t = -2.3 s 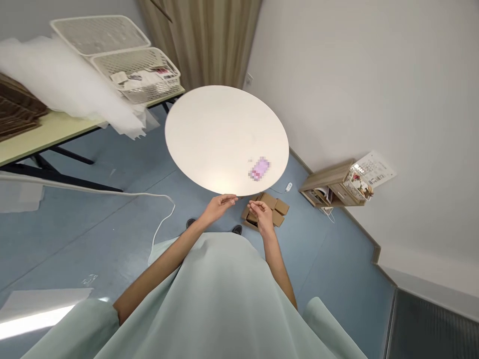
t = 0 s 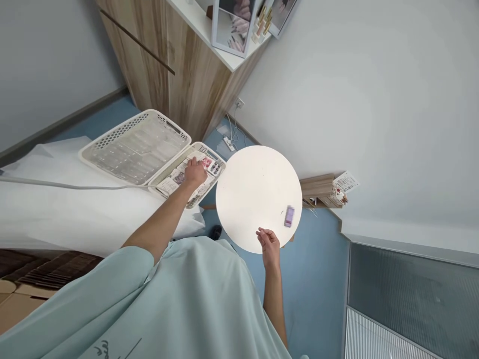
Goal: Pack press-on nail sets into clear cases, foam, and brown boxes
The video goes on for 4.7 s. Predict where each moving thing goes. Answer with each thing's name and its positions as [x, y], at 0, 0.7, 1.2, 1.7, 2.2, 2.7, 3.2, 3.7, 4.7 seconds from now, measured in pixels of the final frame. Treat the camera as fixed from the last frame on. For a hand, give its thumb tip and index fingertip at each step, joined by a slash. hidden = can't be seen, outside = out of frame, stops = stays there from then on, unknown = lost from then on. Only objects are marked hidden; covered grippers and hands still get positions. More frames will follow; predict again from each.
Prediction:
pink press-on nail card: hidden hidden hidden [229, 165] [281, 209] [287, 221] [287, 223] [280, 216] [280, 218]
left hand: [208, 172]/[203, 162] [209, 171]/[200, 160] [205, 171]/[197, 159] [229, 177]/[225, 169] [275, 221]/[275, 214] [288, 219]/[285, 214] [291, 221]/[289, 219] [286, 216]/[278, 208] [282, 217]/[282, 212]
right hand: [262, 231]/[263, 231] [263, 225]/[263, 225] [262, 224]/[261, 225] [264, 219]/[262, 220] [286, 213]/[280, 214] [285, 224]/[279, 223] [288, 228]/[279, 230] [279, 227]/[277, 228] [286, 225]/[280, 230]

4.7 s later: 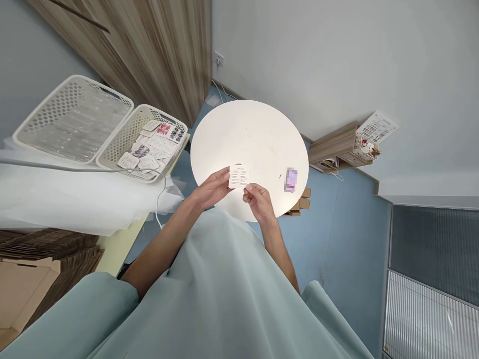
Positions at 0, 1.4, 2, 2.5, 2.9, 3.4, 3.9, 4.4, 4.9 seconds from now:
pink press-on nail card: [238, 177] [244, 175] [242, 181] [247, 183] [247, 185] [247, 183] [246, 187] [245, 190] [224, 197]
left hand: [232, 173]/[243, 169] [237, 173]/[233, 163] [238, 167]/[235, 179] [245, 178]/[241, 183] [245, 185]/[240, 180] [242, 182]/[236, 184] [246, 178]/[240, 182] [247, 187]/[238, 182] [223, 193]/[218, 190]
right hand: [247, 184]/[246, 192] [251, 181]/[251, 186] [254, 186]/[250, 189] [260, 185]/[256, 184] [259, 180]/[256, 186] [261, 181]/[258, 187] [257, 196]/[252, 197] [250, 198]/[252, 186] [223, 203]/[218, 188]

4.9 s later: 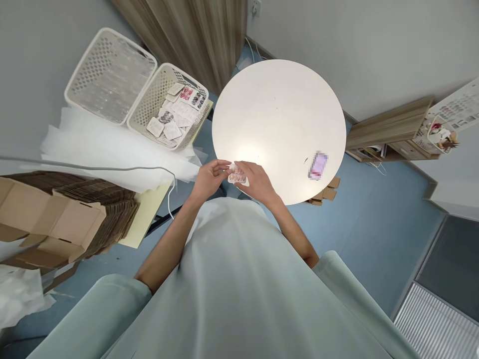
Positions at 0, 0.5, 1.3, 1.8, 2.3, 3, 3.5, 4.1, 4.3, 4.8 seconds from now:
pink press-on nail card: [238, 175] [233, 166] [228, 163] [228, 163] [228, 163] [228, 163] [228, 163] [228, 163] hidden hidden
clear hinged plastic case: hidden hidden hidden hidden hidden hidden [105, 83] [227, 154] [246, 164] [258, 178]
left hand: [235, 170]/[231, 166] [203, 165]/[204, 159] [152, 135]/[156, 129] [127, 93]/[118, 86] [117, 70]/[108, 76] [112, 64]/[102, 66] [136, 97]/[84, 51] [227, 168]/[213, 124] [246, 171]/[236, 130] [261, 166]/[260, 156]
right hand: [235, 181]/[232, 164] [230, 171]/[228, 153] [199, 153]/[199, 156] [181, 145]/[180, 147] [191, 149]/[189, 149] [196, 152]/[194, 152] [192, 143]/[189, 145] [245, 160]/[244, 156] [258, 172]/[255, 168] [255, 195]/[263, 181]

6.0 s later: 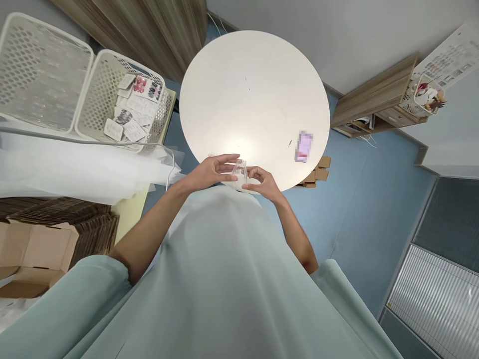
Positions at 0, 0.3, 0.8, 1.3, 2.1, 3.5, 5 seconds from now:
pink press-on nail card: hidden hidden hidden hidden [217, 159] [249, 157] [234, 174]
clear hinged plastic case: [239, 175] [235, 176] [239, 171] [226, 170] [164, 165] [244, 160] [236, 163]
left hand: [240, 181]/[243, 157] [236, 173]/[236, 152] [232, 174]/[234, 155] [223, 175]/[225, 153] [162, 172]/[159, 154] [239, 168]/[238, 144] [229, 171]/[229, 147]
right hand: [241, 187]/[252, 180] [239, 188]/[250, 180] [251, 166]/[253, 167] [235, 163]/[238, 162] [218, 164]/[221, 155] [256, 159]/[260, 157] [250, 142]/[248, 153]

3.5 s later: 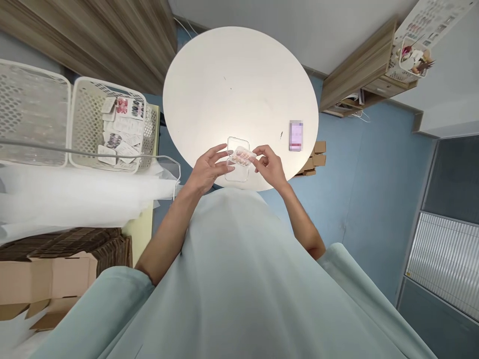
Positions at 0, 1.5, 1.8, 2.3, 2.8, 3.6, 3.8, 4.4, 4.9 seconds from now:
pink press-on nail card: [242, 156] [230, 175] [226, 176] [221, 171] [225, 165] [223, 162] [219, 163] [204, 163] [207, 166]
clear hinged plastic case: [238, 160] [231, 164] [226, 164] [222, 167] [225, 165] [223, 162] [219, 163] [204, 163] [207, 166]
left hand: [235, 169]/[229, 145] [225, 173]/[221, 150] [220, 173]/[218, 152] [209, 158]/[213, 148] [216, 162]/[214, 143] [216, 171]/[215, 162] [213, 172]/[212, 162] [202, 170]/[198, 165] [203, 173]/[204, 169]
right hand: [250, 157]/[253, 154] [240, 141]/[241, 152] [238, 136]/[235, 144] [233, 167]/[229, 162] [234, 175]/[242, 168] [228, 172]/[237, 177] [224, 172]/[233, 177] [210, 169]/[214, 176] [213, 170]/[214, 176]

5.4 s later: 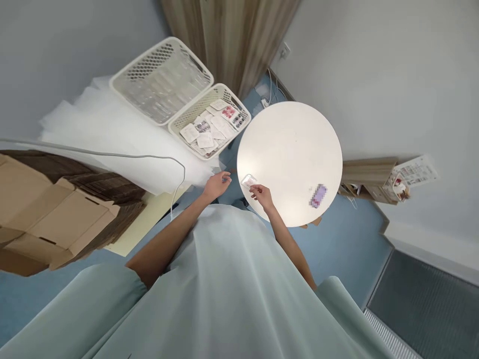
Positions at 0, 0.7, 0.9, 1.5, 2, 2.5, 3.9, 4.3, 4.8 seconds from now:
white foam sheet: hidden [141, 143] [143, 142] [141, 130] [241, 143] [280, 160] [281, 185] [278, 187] [276, 186]
left hand: [230, 180]/[231, 176] [177, 166]/[168, 154] [169, 166]/[174, 161] [170, 164]/[175, 164] [235, 159]/[221, 140] [281, 183]/[276, 181] [276, 183]/[272, 182] [262, 183]/[261, 180] [246, 188]/[252, 182]
right hand: [251, 188]/[250, 188] [190, 172]/[193, 171] [187, 176]/[190, 175] [165, 152]/[176, 148] [256, 160]/[254, 162] [287, 184]/[284, 182] [292, 197]/[290, 197] [289, 198]/[288, 198] [292, 196]/[291, 196]

